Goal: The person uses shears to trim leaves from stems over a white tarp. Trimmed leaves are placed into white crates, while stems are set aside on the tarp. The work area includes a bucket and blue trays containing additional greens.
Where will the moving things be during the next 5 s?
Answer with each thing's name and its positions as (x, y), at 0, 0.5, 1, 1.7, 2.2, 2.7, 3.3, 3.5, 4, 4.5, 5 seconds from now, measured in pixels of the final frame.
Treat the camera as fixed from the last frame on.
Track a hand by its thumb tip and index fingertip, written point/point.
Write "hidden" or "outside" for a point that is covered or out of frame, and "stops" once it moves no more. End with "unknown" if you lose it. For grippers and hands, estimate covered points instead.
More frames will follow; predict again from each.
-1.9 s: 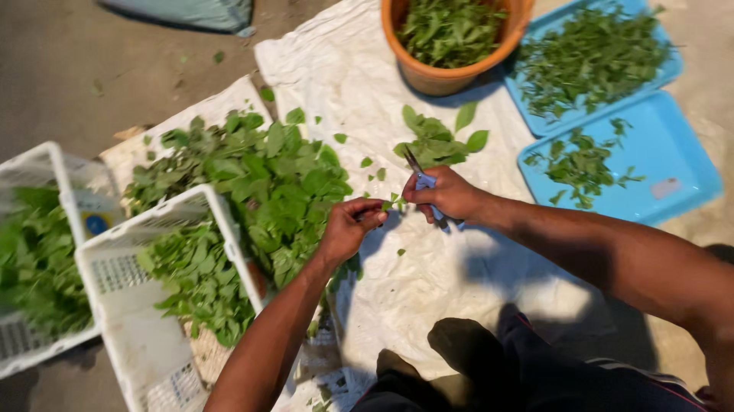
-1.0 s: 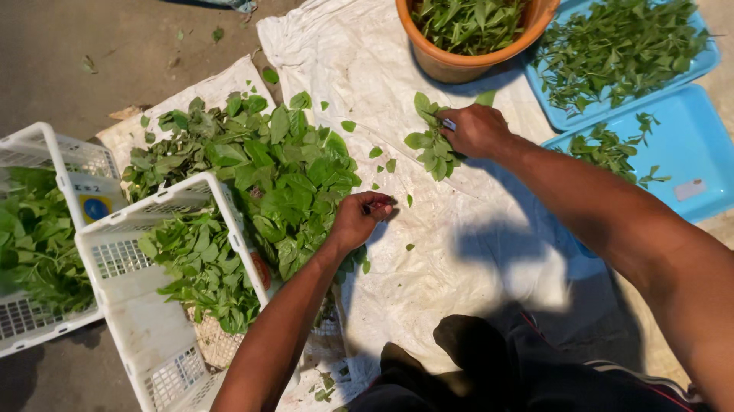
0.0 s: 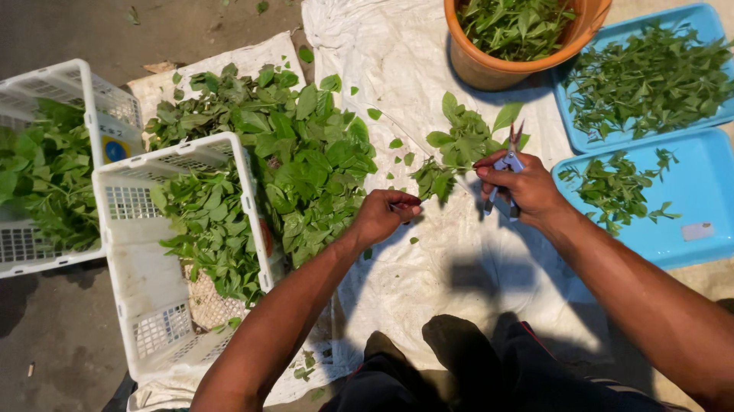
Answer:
blue-handled shears: (510, 161) (439, 185) (416, 198) (386, 199) (391, 192) (398, 189) (387, 204) (391, 207) (386, 208) (389, 214) (388, 219)
broad-leaved green sprig: (439, 177) (383, 181) (347, 168) (347, 183) (360, 202) (360, 210) stops
left hand: (420, 211)/(420, 202) (404, 196)/(404, 188) (354, 192)/(358, 189) (348, 205)/(349, 200) (348, 218)/(354, 214) (346, 221)/(353, 217) (346, 220)/(353, 217) (344, 218)/(351, 215) (340, 217)/(346, 212) (336, 217)/(341, 211) (340, 212)/(341, 202)
right hand: (483, 173)/(482, 168) (414, 191)/(411, 185) (410, 219)/(404, 202) (379, 219)/(384, 214) (394, 212)/(387, 199) (401, 210)/(400, 198) (392, 224)/(391, 214) (397, 229)/(395, 216) (393, 230)/(391, 216) (394, 239)/(391, 229) (390, 241)/(395, 235)

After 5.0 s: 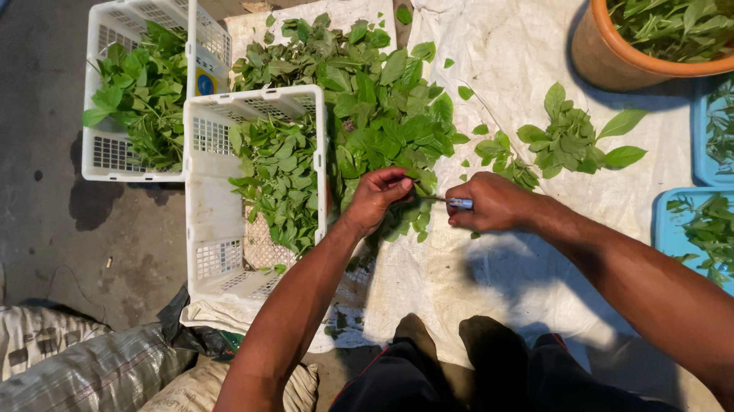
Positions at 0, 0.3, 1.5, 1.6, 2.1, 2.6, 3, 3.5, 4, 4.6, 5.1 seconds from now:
blue-handled shears: (458, 203) (488, 186) (579, 168) (550, 162) (571, 165) (552, 165) (518, 167) (473, 165) (472, 168) (544, 165) (668, 187)
leafy green sprig: hidden hidden hidden hidden (525, 174) (518, 171) (436, 129) (427, 133) (438, 165) hidden hidden
left hand: (407, 183)/(410, 173) (429, 171)/(433, 170) (489, 172)/(490, 172) (484, 173)/(485, 173) (488, 165)/(489, 152) (514, 180)/(517, 171) (432, 146)/(436, 140) (412, 152)/(417, 147) (420, 173)/(426, 172) (468, 183)/(475, 188) (475, 221)/(469, 215)
right hand: (454, 225)/(460, 220) (463, 201)/(459, 195) (559, 172)/(563, 170) (540, 170)/(545, 166) (547, 175)/(548, 171) (534, 181)/(536, 176) (503, 181)/(503, 167) (460, 175)/(466, 173) (471, 188)/(463, 168) (517, 176)/(515, 171) (639, 181)/(636, 175)

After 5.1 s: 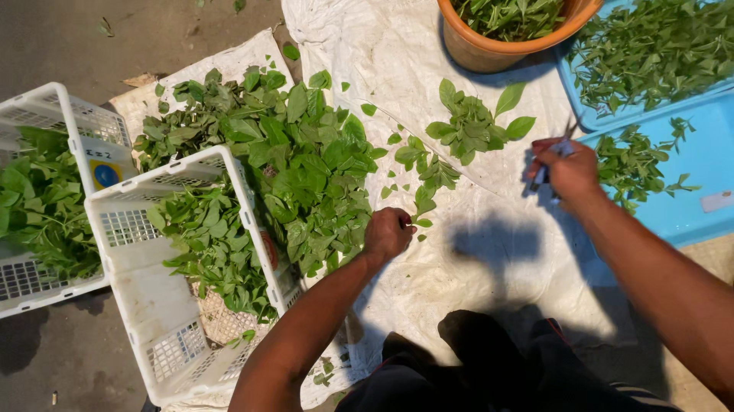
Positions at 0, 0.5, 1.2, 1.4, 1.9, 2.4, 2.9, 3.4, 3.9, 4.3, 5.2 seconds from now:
blue-handled shears: (561, 149) (437, 203) (404, 183) (396, 184) (407, 190) (395, 190) (442, 153) (490, 108) (440, 152) (463, 157) (434, 175)
small green sprig: (422, 213) (380, 180) (351, 200) (356, 196) (361, 206) (358, 204) hidden hidden hidden hidden hidden
leafy green sprig: hidden hidden hidden hidden hidden hidden hidden (437, 178) (437, 178) (439, 192) (396, 183)
left hand: (415, 230)/(408, 225) (373, 199)/(369, 193) (352, 212)/(354, 208) (357, 213)/(358, 213) (363, 219)/(363, 219) (366, 216)/(367, 216) (410, 201)/(414, 196) (395, 210)/(396, 204) (394, 216)/(392, 209) (395, 218)/(395, 212) (407, 193)/(403, 181)
right hand: (537, 151)/(533, 146) (438, 216)/(436, 207) (409, 200)/(408, 188) (408, 197)/(397, 185) (420, 203)/(415, 195) (402, 205)/(401, 200) (415, 166)/(420, 166) (472, 118)/(476, 108) (440, 161)/(438, 155) (448, 176)/(453, 179) (420, 184)/(414, 182)

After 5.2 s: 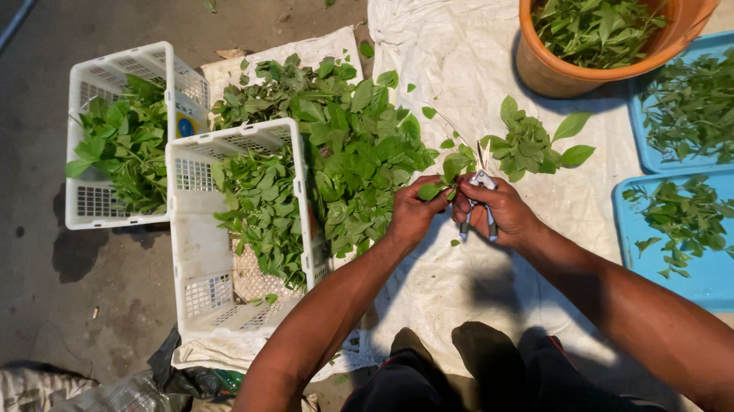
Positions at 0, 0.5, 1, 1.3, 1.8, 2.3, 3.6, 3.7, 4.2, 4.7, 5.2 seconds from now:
blue-handled shears: (481, 179) (453, 194) (434, 187) (440, 212) (449, 211) (503, 207) (547, 193) (534, 198) (496, 201) (466, 187) (456, 193)
leafy green sprig: (443, 181) (406, 185) (402, 199) (398, 199) (401, 187) (466, 205) hidden hidden hidden hidden hidden
small green sprig: hidden hidden hidden hidden hidden hidden (468, 192) (468, 192) (464, 191) (450, 190) (437, 187)
left hand: (450, 192)/(449, 181) (414, 199)/(413, 191) (407, 207)/(408, 197) (393, 195)/(394, 185) (400, 193)/(399, 184) (466, 210)/(465, 209) (452, 188)/(458, 184) (451, 186)/(455, 183) (447, 187)/(445, 183) (440, 192)/(436, 188) (430, 180)/(428, 176)
right hand: (466, 185)/(460, 182) (443, 208)/(443, 202) (438, 202)/(440, 197) (442, 235)/(436, 223) (438, 226)/(437, 221) (482, 209)/(478, 213) (526, 199)/(521, 193) (516, 209)/(512, 201) (495, 210)/(493, 203) (479, 195)/(475, 191) (452, 211)/(452, 204)

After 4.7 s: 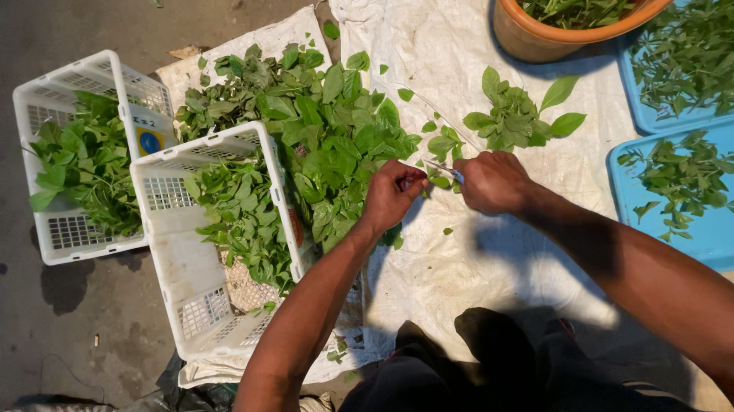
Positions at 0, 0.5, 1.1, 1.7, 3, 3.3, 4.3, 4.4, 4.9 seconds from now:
blue-handled shears: (453, 174) (444, 182) (492, 213) (474, 204) (506, 181) (475, 178) (450, 188) stops
small green sprig: (437, 180) (422, 179) hidden hidden hidden hidden hidden hidden hidden
leafy green sprig: hidden hidden (469, 181) (469, 181) (473, 174) (439, 169) (407, 174) (409, 176) (417, 187)
left hand: (426, 183)/(422, 179) (414, 173)/(411, 168) (461, 213)/(462, 210) (434, 206)/(431, 200) (460, 202)/(459, 185) (440, 183)/(436, 179) (412, 186)/(410, 184) (415, 189)/(412, 186) (419, 205)/(417, 200)
right hand: (468, 182)/(464, 178) (441, 202)/(441, 194) (477, 224)/(480, 224) (465, 210)/(473, 206) (479, 196)/(480, 195) (453, 197)/(451, 192) (451, 196)/(449, 186) (449, 195)/(447, 184) (458, 196)/(446, 186)

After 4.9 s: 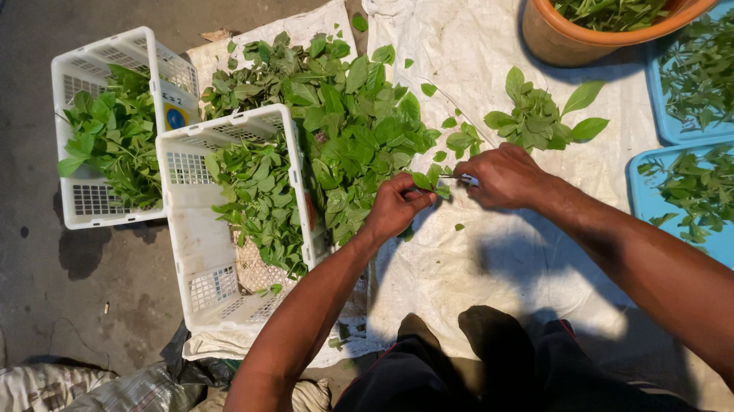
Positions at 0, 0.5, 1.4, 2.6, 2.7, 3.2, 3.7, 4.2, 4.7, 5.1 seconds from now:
blue-handled shears: (466, 179) (470, 177) (484, 185) (523, 160) (528, 162) (494, 171) (478, 174) (458, 192) (432, 186) (428, 187)
leafy green sprig: (432, 181) (438, 191) (460, 183) hidden hidden hidden hidden hidden hidden hidden
leafy green sprig: hidden hidden hidden (486, 163) (493, 150) (464, 154) (446, 164) (409, 158) (394, 162) (396, 163)
left hand: (433, 199)/(431, 194) (435, 204)/(436, 201) (454, 189)/(457, 187) (433, 197)/(434, 190) (437, 196)/(439, 190) (458, 183)/(456, 175) (441, 182)/(438, 177) (409, 169)/(408, 167) (403, 173)/(400, 168) (401, 174)/(398, 170)
right hand: (473, 191)/(462, 181) (484, 190)/(465, 180) (461, 196)/(460, 197) (501, 167)/(502, 164) (507, 174)/(507, 175) (470, 183)/(470, 184) (454, 190)/(455, 188) (448, 205)/(451, 206) (428, 198)/(437, 196) (424, 198)/(434, 195)

